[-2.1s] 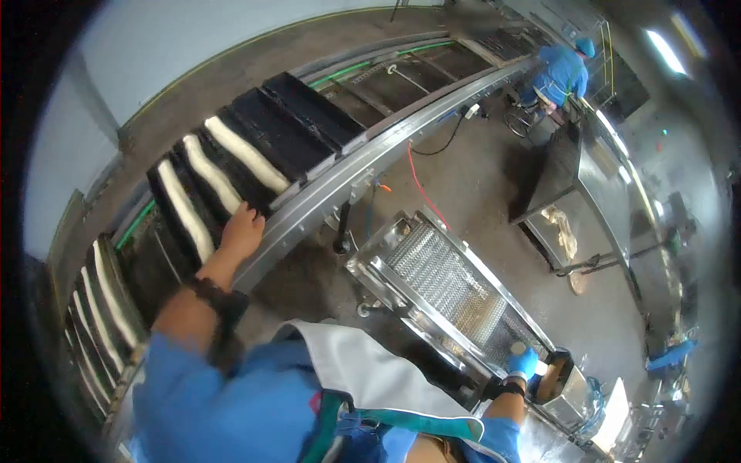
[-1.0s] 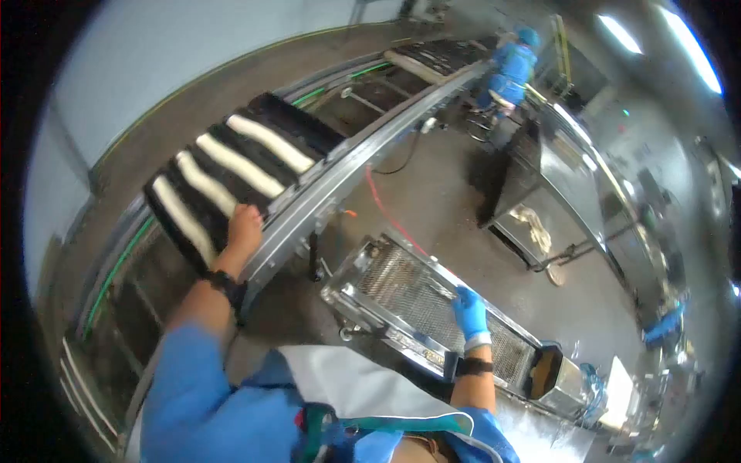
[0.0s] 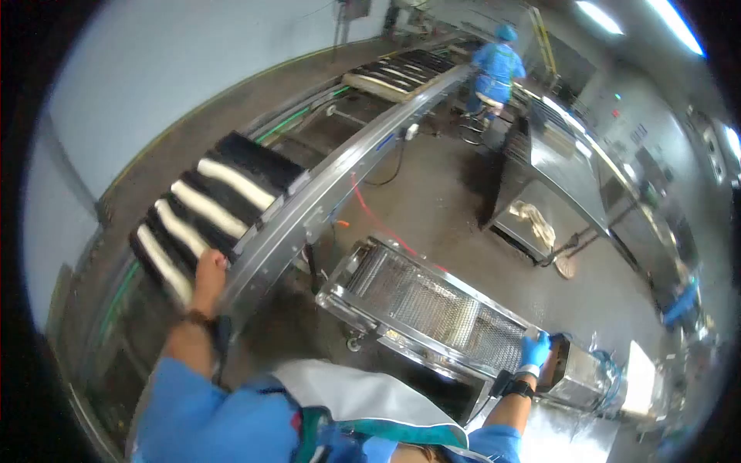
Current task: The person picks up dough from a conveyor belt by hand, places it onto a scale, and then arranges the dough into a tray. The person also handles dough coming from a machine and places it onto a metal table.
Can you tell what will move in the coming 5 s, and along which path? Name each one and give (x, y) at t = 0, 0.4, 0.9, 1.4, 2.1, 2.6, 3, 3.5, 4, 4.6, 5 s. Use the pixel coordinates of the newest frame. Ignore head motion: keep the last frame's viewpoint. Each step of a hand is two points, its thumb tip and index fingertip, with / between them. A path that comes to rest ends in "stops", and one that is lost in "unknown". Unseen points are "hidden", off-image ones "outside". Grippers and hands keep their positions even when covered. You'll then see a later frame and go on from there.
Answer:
pale dough log: (534, 336) (397, 202) (223, 185) (223, 185) hidden hidden hidden hidden hidden hidden hidden
black five-slot baking tray: (213, 211) (201, 226) (179, 237) (179, 237) hidden hidden hidden hidden hidden hidden hidden
left hand: (222, 262)/(220, 262) (213, 279)/(210, 276) (194, 267)/(191, 263) (363, 233)/(358, 222) (353, 258)/(362, 241) (372, 271)/(379, 258) (372, 265)/(375, 249) (365, 257)/(366, 240) (355, 257)/(364, 235) (307, 245)/(338, 218) (291, 280)/(318, 246)
right hand: (531, 335)/(533, 335) (478, 192)/(482, 168) (397, 258)/(396, 237) (531, 379)/(536, 375) (516, 422)/(536, 417) (505, 429)/(523, 427) (503, 430)/(521, 427) (499, 426)/(520, 420) (504, 422)/(527, 415) (488, 432)/(516, 429) unknown

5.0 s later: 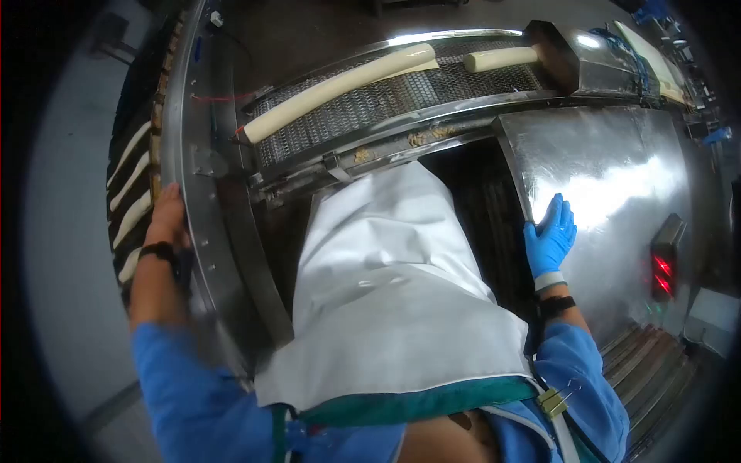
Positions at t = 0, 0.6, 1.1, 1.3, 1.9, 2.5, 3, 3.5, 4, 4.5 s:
pale dough log: (338, 88) (298, 113) (181, 135) (83, 175) (150, 299) (150, 299) (150, 299) (154, 334) (158, 323) (142, 304)
pale dough log: (501, 58) (501, 58) (501, 58) (501, 58) (501, 58) (347, 97) (94, 137) (102, 287) stops
pale dough log: hidden hidden hidden hidden (323, 267) (323, 267) (323, 267) (323, 267) (228, 91) (48, 233)
black five-slot baking tray: hidden (115, 270) (115, 270) (115, 270) (115, 270) (115, 270) (115, 270) (115, 270) (125, 265) (115, 251)
pale dough log: hidden (116, 248) (116, 248) (116, 248) (152, 369) (155, 415) (105, 399) stops
pale dough log: hidden (107, 213) (107, 213) (107, 213) (107, 213) (107, 213) (127, 359) (146, 376) stops
left hand: (186, 234)/(177, 186) (240, 169)/(230, 155) (98, 168)/(111, 159) (42, 216)/(49, 219) (164, 361)/(161, 347) (185, 400)/(182, 392) (138, 340)/(136, 334) (154, 326)/(156, 330) (163, 314)/(163, 318) (150, 283)/(150, 293)

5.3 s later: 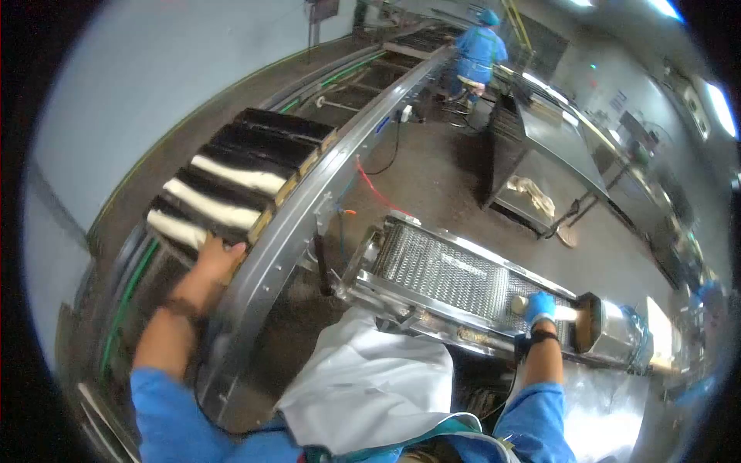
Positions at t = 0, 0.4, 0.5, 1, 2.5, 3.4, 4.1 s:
pale dough log: (179, 229) (189, 219) (188, 221) (184, 215) (164, 250) hidden hidden
pale dough log: (553, 310) (538, 258) (498, 200) (230, 180) (230, 180) (230, 180) hidden
pale dough log: hidden hidden hidden hidden (418, 125) (242, 147) hidden
black five-slot baking tray: (240, 177) (244, 171) (243, 172) (243, 167) (220, 202) (191, 193) hidden
left hand: (243, 245)/(223, 237) (253, 240)/(230, 235) (253, 240)/(231, 235) (247, 241)/(224, 232) (219, 282)/(201, 266) (296, 180)/(309, 166) (317, 171)/(330, 163)
right hand: (530, 307)/(531, 302) (565, 209)/(565, 208) (554, 162)/(553, 156) (426, 189)/(416, 166) (492, 127)/(490, 104) (553, 346)/(562, 340) (559, 344)/(574, 342)

